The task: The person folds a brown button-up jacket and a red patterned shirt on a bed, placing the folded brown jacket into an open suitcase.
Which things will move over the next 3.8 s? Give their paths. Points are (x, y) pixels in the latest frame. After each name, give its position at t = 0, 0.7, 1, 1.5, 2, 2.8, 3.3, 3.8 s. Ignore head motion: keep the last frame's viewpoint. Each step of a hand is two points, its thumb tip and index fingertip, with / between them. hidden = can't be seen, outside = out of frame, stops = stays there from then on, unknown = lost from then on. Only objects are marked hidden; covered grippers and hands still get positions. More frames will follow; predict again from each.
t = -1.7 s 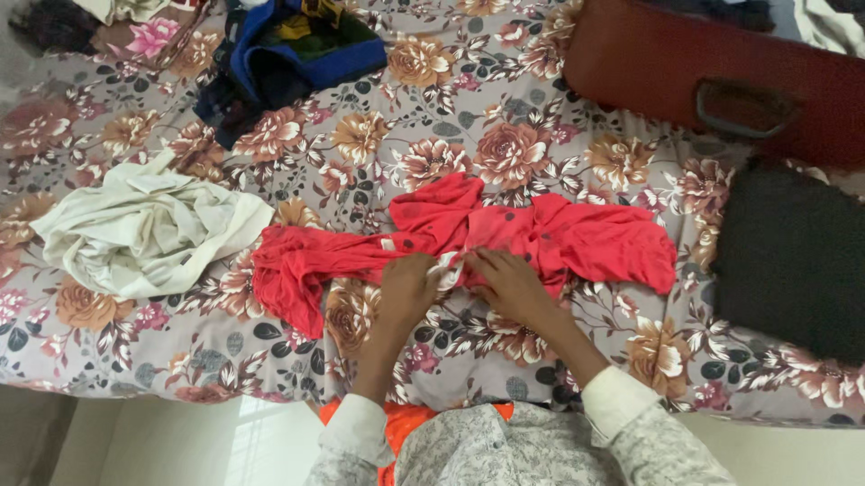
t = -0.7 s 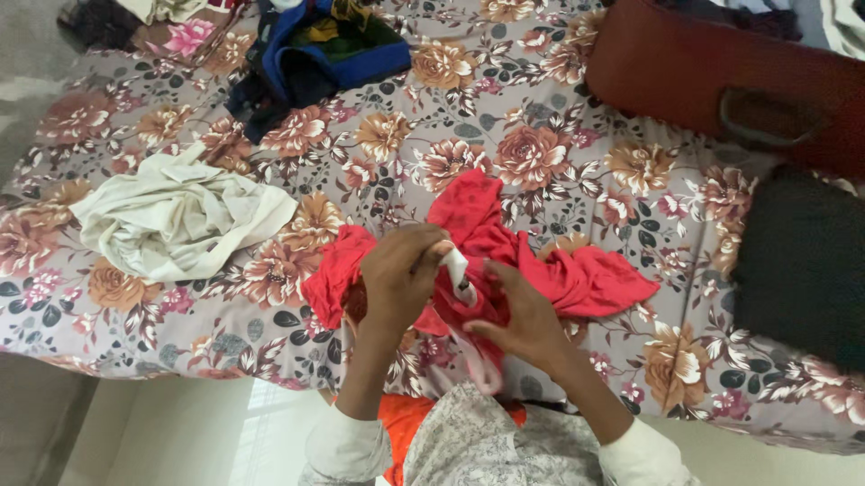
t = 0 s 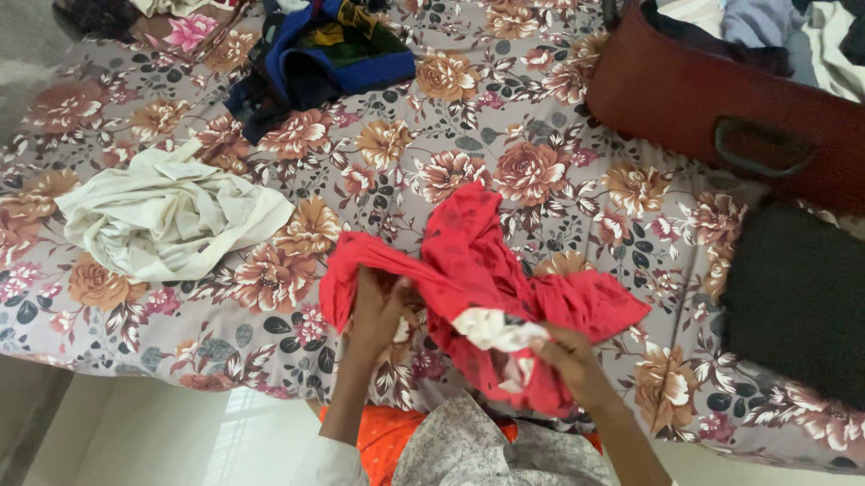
red polka-dot shirt: (480, 286) (540, 327) (529, 294) (528, 276) (512, 276) (490, 303) (491, 291) (463, 19)
left hand: (403, 286)/(389, 270) (575, 282)/(576, 250) (541, 436)/(507, 387) (426, 310)/(424, 281) (450, 325)/(436, 298) (389, 424)/(382, 381) (384, 294)/(385, 282) (287, 51)/(270, 48)
right hand: (534, 344)/(516, 341) (635, 352)/(614, 336) (598, 362)/(580, 368) (571, 300)/(564, 289) (571, 311)/(594, 295) (573, 370)/(566, 343) (635, 235)/(630, 236) (735, 24)/(742, 23)

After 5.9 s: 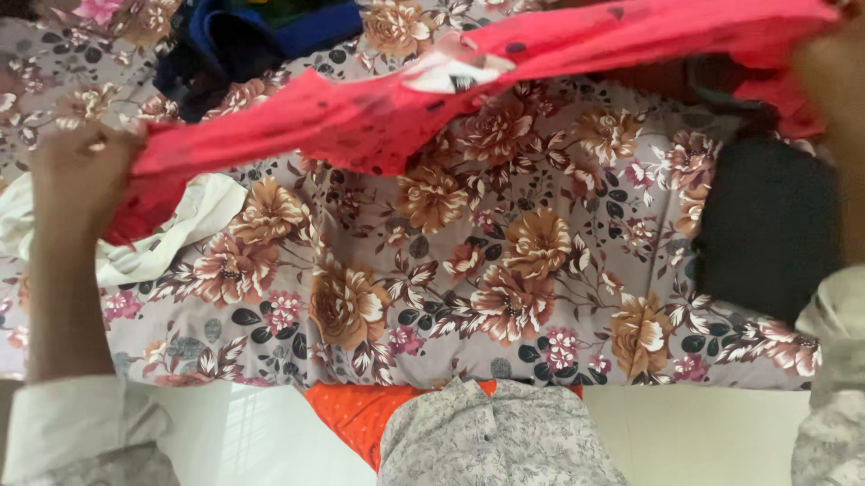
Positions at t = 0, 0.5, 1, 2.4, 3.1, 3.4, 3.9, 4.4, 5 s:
red polka-dot shirt: (426, 101) (451, 217) (456, 219) (441, 63) (435, 81) (481, 145) (512, 164) (499, 187) (486, 180)
left hand: (142, 129)/(132, 158) (235, 327)/(227, 339) (450, 321)/(439, 285) (145, 47)/(169, 24) (128, 8)/(131, 5) (320, 100)/(311, 67) (502, 152)/(490, 140) (424, 168)/(415, 168) (506, 218)/(499, 206)

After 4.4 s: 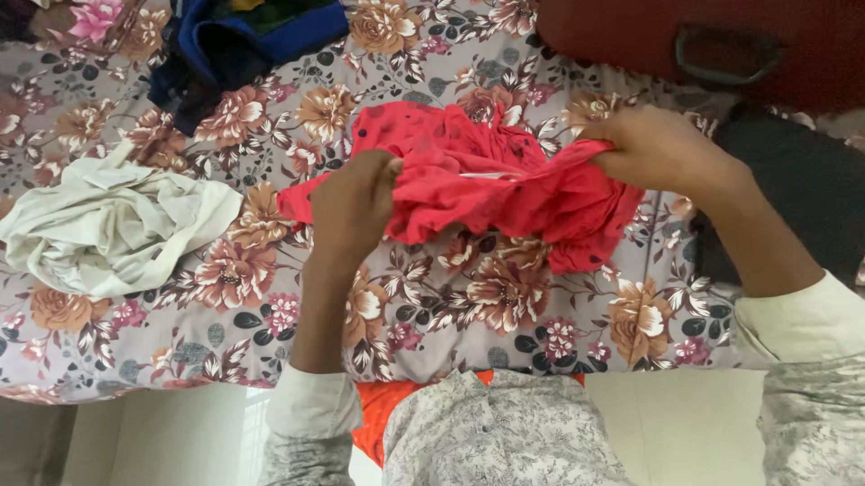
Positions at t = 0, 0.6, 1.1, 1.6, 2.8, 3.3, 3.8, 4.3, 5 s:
red polka-dot shirt: (480, 182) (468, 177) (464, 187) (450, 211) (457, 228) (503, 133) (466, 160) (437, 181) (434, 227)
left hand: (403, 168)/(395, 169) (490, 212)/(483, 202) (454, 210)/(456, 218) (510, 320)/(521, 300) (478, 268)/(482, 258) (434, 46)/(410, 0) unknown
right hand: (603, 158)/(590, 147) (569, 166)/(558, 168) (567, 240)/(548, 229) (521, 313)/(532, 313) (575, 374)/(570, 362) (652, 101)/(653, 88) unknown

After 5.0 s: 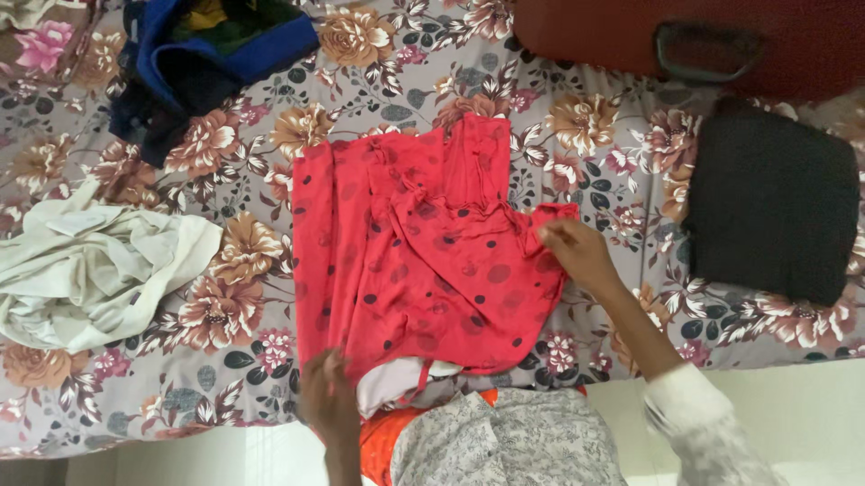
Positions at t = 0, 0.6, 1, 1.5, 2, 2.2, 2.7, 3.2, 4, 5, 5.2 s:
red polka-dot shirt: (419, 250) (404, 266) (410, 265) (407, 268) (409, 261) (408, 265) (403, 261) (407, 261) (430, 269) (453, 267) (463, 268)
left hand: (343, 362)/(347, 357) (528, 323)/(508, 284) (527, 313)/(510, 282) (523, 312)/(510, 284) (521, 309)/(511, 288) (522, 310)/(519, 303) (471, 313)/(463, 303) (448, 382)/(433, 364) (408, 324)/(403, 310) (387, 201)/(386, 180) (395, 189)/(390, 185)
right hand: (540, 239)/(540, 234) (498, 179)/(504, 183) (482, 187)/(495, 184) (482, 187)/(497, 185) (553, 177)/(545, 181) (556, 179)/(549, 184) (537, 224)/(562, 199) (591, 178)/(584, 174) (596, 231)/(608, 217) (770, 211)/(764, 214) (810, 247)/(804, 251)

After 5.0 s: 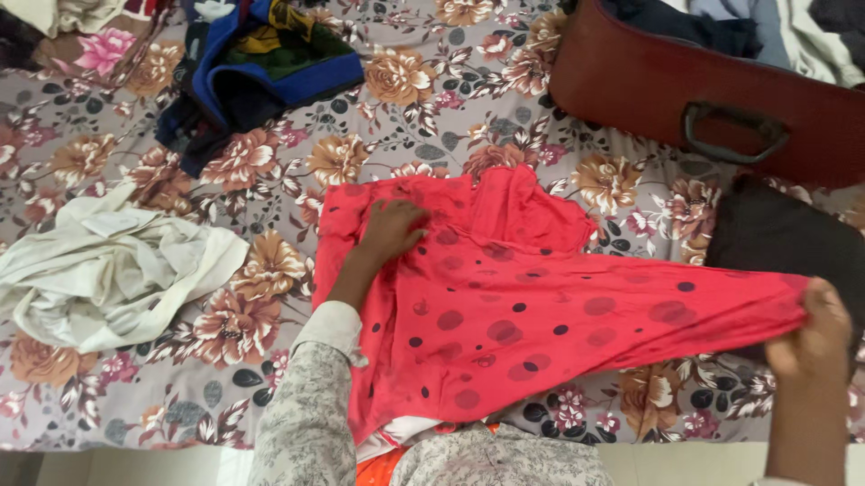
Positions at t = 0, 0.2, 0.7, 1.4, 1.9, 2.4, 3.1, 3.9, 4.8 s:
red polka-dot shirt: (480, 304) (490, 307) (461, 296) (454, 268) (473, 277) (474, 284) (441, 280) (406, 299) (438, 309)
left hand: (422, 232)/(423, 212) (432, 221)/(427, 217) (310, 234)/(305, 237) (611, 240)/(599, 233) (662, 307)/(658, 302) (491, 252)/(485, 241) (298, 184)/(293, 182) (44, 290)/(65, 257) (388, 356)/(380, 340)
right hand: (805, 287)/(798, 290) (846, 329)/(839, 332) (716, 330)/(721, 326) (673, 341)/(680, 334) (809, 357)/(837, 360) (674, 263)/(681, 259) (658, 281)/(672, 287) (683, 294)/(698, 291) (555, 341)/(552, 328)

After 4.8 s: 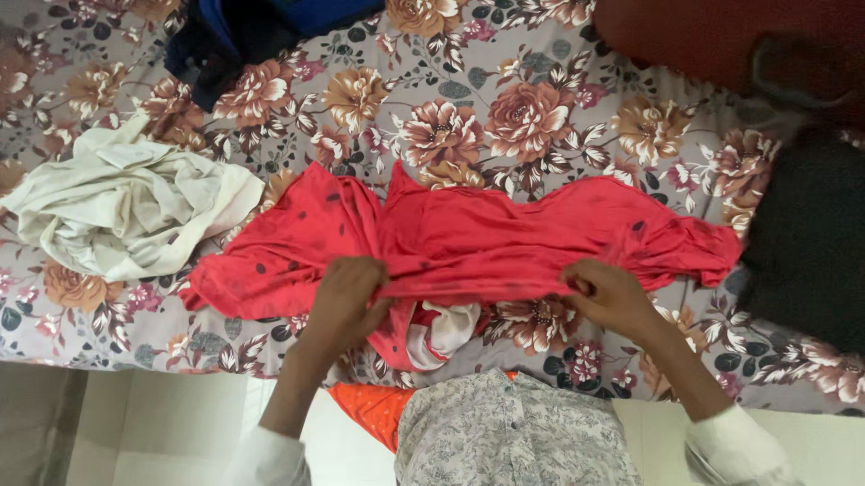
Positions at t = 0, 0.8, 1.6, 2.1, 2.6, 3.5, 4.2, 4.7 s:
red polka-dot shirt: (446, 257) (468, 281) (468, 296) (466, 302) (466, 301) (499, 284) (450, 288) (505, 283)
left hand: (392, 301)/(384, 284) (449, 338)/(460, 302) (418, 344)/(417, 322) (420, 403)/(414, 378) (399, 249)/(430, 217) (418, 322)/(410, 243) (503, 318)/(489, 282) (445, 285)/(451, 262)
right hand: (568, 295)/(566, 281) (491, 356)/(490, 332) (456, 353)/(451, 340) (458, 375)/(441, 336) (465, 391)/(485, 347) (505, 317)/(506, 291) (513, 244)/(509, 220) (501, 325)/(499, 296)

